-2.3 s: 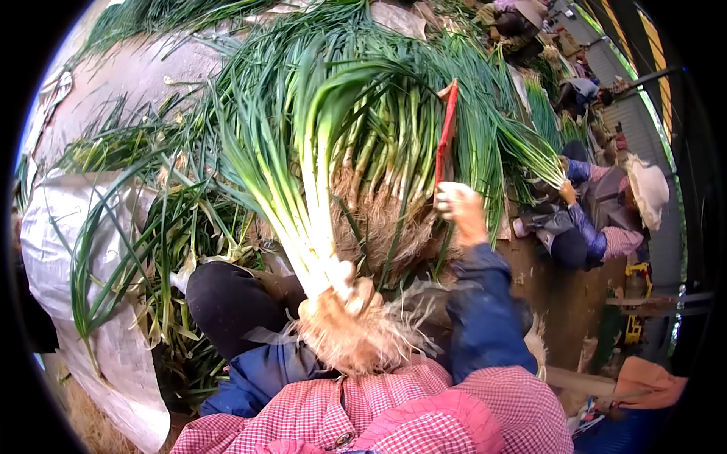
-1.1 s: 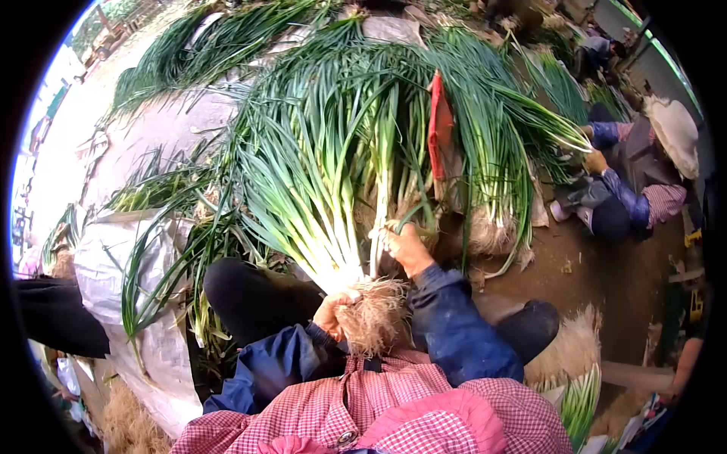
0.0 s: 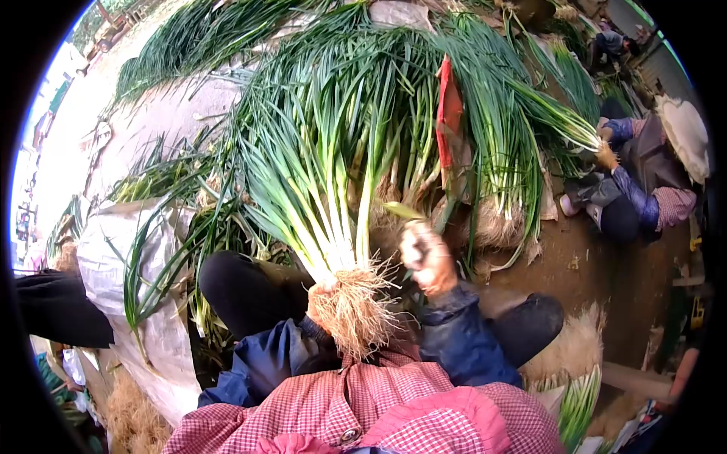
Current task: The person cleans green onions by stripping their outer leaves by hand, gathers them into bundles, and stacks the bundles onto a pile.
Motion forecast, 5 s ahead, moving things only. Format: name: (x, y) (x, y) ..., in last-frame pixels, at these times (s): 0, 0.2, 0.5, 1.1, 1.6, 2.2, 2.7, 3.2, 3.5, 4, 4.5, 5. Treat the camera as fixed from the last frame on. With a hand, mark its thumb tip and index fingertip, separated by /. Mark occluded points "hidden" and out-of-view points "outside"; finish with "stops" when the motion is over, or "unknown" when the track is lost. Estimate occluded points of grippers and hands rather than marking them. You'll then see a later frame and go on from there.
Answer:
large bundle of green onions: (320, 204) (328, 202) (318, 204) (327, 199) (329, 209) (344, 202) (336, 203) (324, 185) (274, 187) (298, 179) (312, 203) (315, 212)
left hand: (329, 286)/(365, 272) (327, 283)/(354, 277) (326, 282)/(359, 266) (347, 280)/(378, 264) (366, 281)/(388, 272) (352, 275)/(384, 261) (347, 274)/(378, 261) (319, 290)/(336, 283) (280, 268)/(299, 265) (323, 256)/(358, 233) (332, 278)/(364, 262) (331, 289)/(368, 273)
right hand: (421, 226)/(410, 219) (399, 191)/(389, 184) (415, 228)/(408, 214) (401, 183)/(405, 173) (401, 204)/(406, 204) (421, 221)/(410, 218) (402, 229)/(393, 236) (220, 226)/(228, 213) (299, 170)/(291, 166) (399, 189)/(405, 181) (394, 218)/(406, 208) (387, 237)/(381, 236)

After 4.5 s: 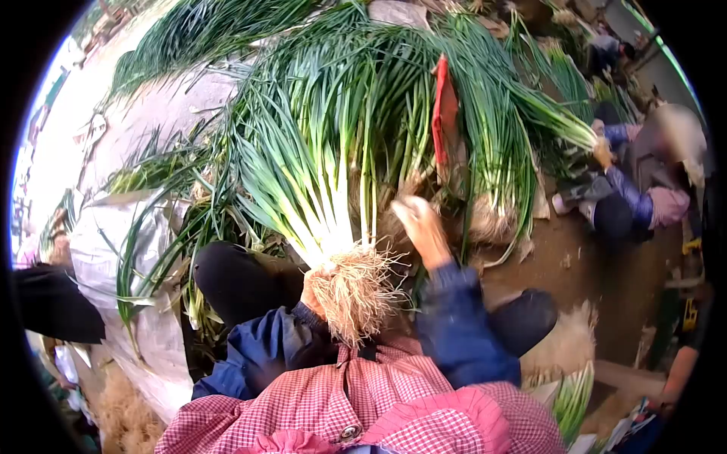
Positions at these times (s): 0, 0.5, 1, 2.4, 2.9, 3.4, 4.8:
large bundle of green onions: (312, 193) (315, 202) (314, 199) (292, 185) (312, 203) (298, 202) (306, 212)
thin green onion: hidden (398, 203) (474, 186) (388, 140) (392, 192) (404, 159) (386, 184)
left hand: (331, 267)/(362, 252) (330, 278)/(366, 263) (315, 278)/(349, 257) (315, 271)/(343, 259) (329, 279)/(354, 268) (304, 286)/(342, 262) (305, 300)/(329, 286)
right hand: (393, 210)/(404, 201) (386, 228)/(379, 227) (471, 215)/(471, 207) (357, 162)/(369, 158) (357, 227)/(353, 229) (369, 169)/(354, 168) (363, 217)/(361, 215)

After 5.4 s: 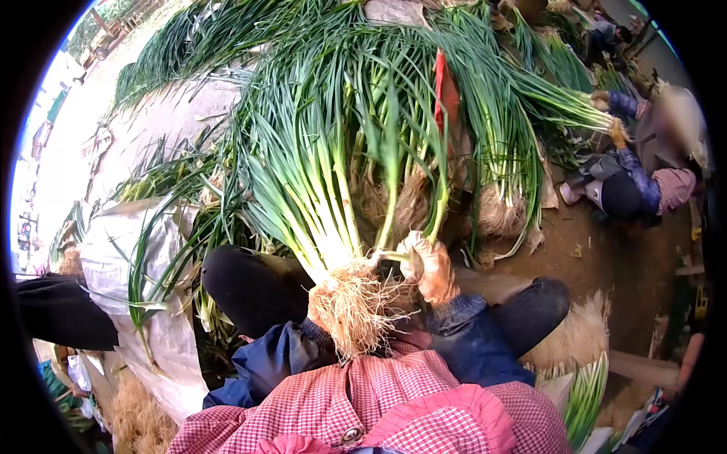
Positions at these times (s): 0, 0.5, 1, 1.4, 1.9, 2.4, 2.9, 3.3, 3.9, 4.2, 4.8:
large bundle of green onions: (318, 199) (317, 201) (301, 184) (239, 177) (282, 181) (269, 179) (297, 192) (300, 198) (268, 180) (253, 196) (259, 207)
thin green onion: (441, 204) (418, 202) (87, 194) (124, 289) (124, 289) (124, 289) (124, 289) (124, 289) hidden hidden hidden
left hand: (326, 284)/(364, 265) (336, 284)/(371, 266) (331, 288)/(351, 279) (250, 232)/(273, 216) (308, 258)/(342, 243) (303, 254)/(346, 230) (327, 266)/(355, 246) (316, 266)/(347, 241) (302, 263)/(336, 250) (302, 268)/(331, 245) (327, 276)/(352, 257)
right hand: (417, 235)/(411, 248) (385, 238)/(374, 235) (97, 258)/(104, 255) (356, 185)/(378, 174) (413, 195)/(423, 163) (367, 139)/(377, 125) (361, 187)/(362, 180) (405, 210)/(402, 203) (344, 182)/(331, 165) (411, 192)/(401, 182) (363, 194)/(370, 191)

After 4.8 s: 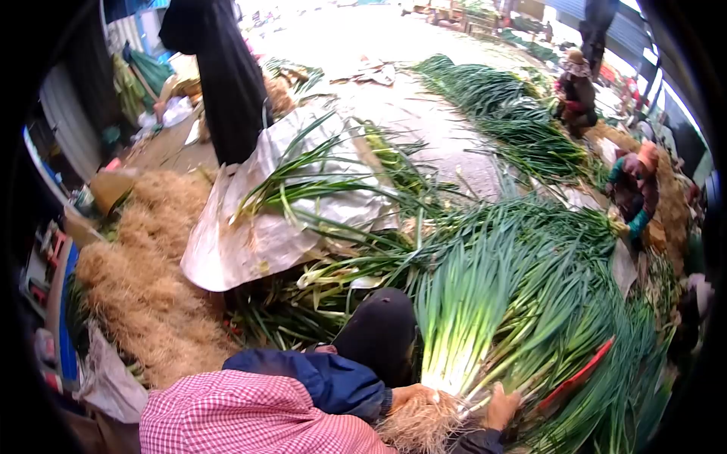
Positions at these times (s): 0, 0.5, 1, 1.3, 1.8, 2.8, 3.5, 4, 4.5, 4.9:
large bundle of green onions: (460, 318) (459, 320) (481, 342) (483, 353) (486, 330) (418, 304) (460, 208) (600, 220) outside outside
left hand: (434, 401)/(454, 407) (445, 404)/(463, 408) (458, 397)/(474, 402) (452, 399)/(472, 406) (465, 373)/(478, 381) (269, 330)/(292, 325) outside unknown
right hand: (498, 383)/(501, 385) (497, 382)/(491, 386) (513, 418)/(500, 421) (491, 416)/(477, 417) outside (478, 329)/(461, 308) (432, 396)/(431, 391) outside/(540, 448) (471, 442)/(588, 408) unknown

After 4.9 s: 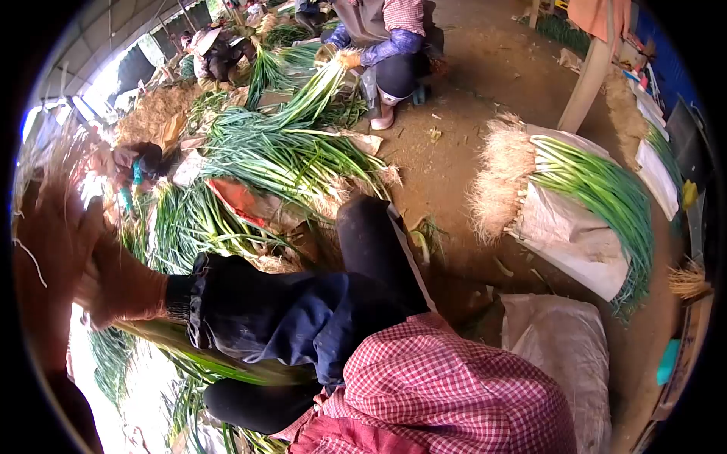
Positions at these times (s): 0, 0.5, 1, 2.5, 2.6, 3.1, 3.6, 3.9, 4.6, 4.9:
large bundle of green onions: (182, 338) (385, 85) (610, 68) (584, 192) (584, 189) (586, 189) (594, 193) (574, 191) stops
pale woven sack: (568, 233) (568, 233) (568, 233) (568, 233) (568, 233) (568, 233) (534, 231) (555, 218) (541, 247) (531, 265)
left hand: (81, 215)/(97, 179) (207, 61)/(258, 38) (312, 64)/(345, 47) (308, 181)/(321, 159) (299, 186)/(307, 163) (503, 197)/(526, 182) (536, 213)/(542, 212) (549, 167)/(554, 170) (535, 204)/(533, 206) (512, 228)/(512, 229)
right hand: (414, 138)/(428, 95) (375, 122)/(360, 81) (550, 99)/(541, 75) (554, 193)/(569, 170) (561, 199)/(583, 179) (566, 190)/(580, 169) (579, 186)/(585, 169) (604, 250)/(606, 249) (525, 281)/(526, 283) (496, 299)/(497, 301)

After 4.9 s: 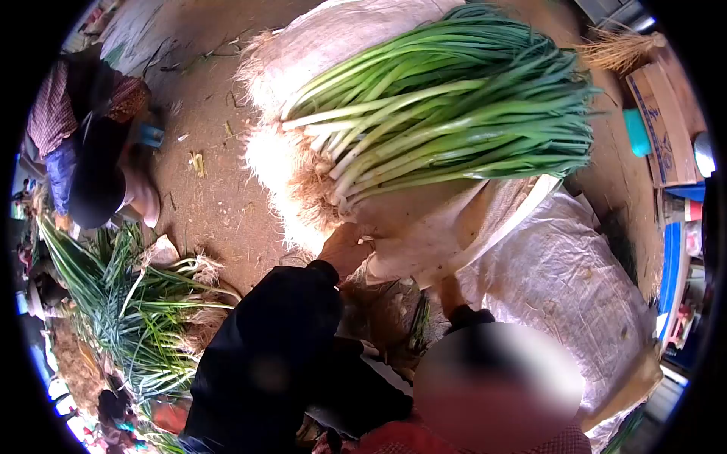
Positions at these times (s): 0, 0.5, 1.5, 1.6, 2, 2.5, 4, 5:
pale woven sack: (432, 216) (400, 209) hidden hidden hidden hidden hidden hidden
left hand: (372, 244)/(373, 237) (262, 340)/(265, 335) outside outside outside outside outside outside
right hand: (424, 292)/(426, 287) (332, 95)/(336, 67) outside outside/(238, 451) outside outside outside outside

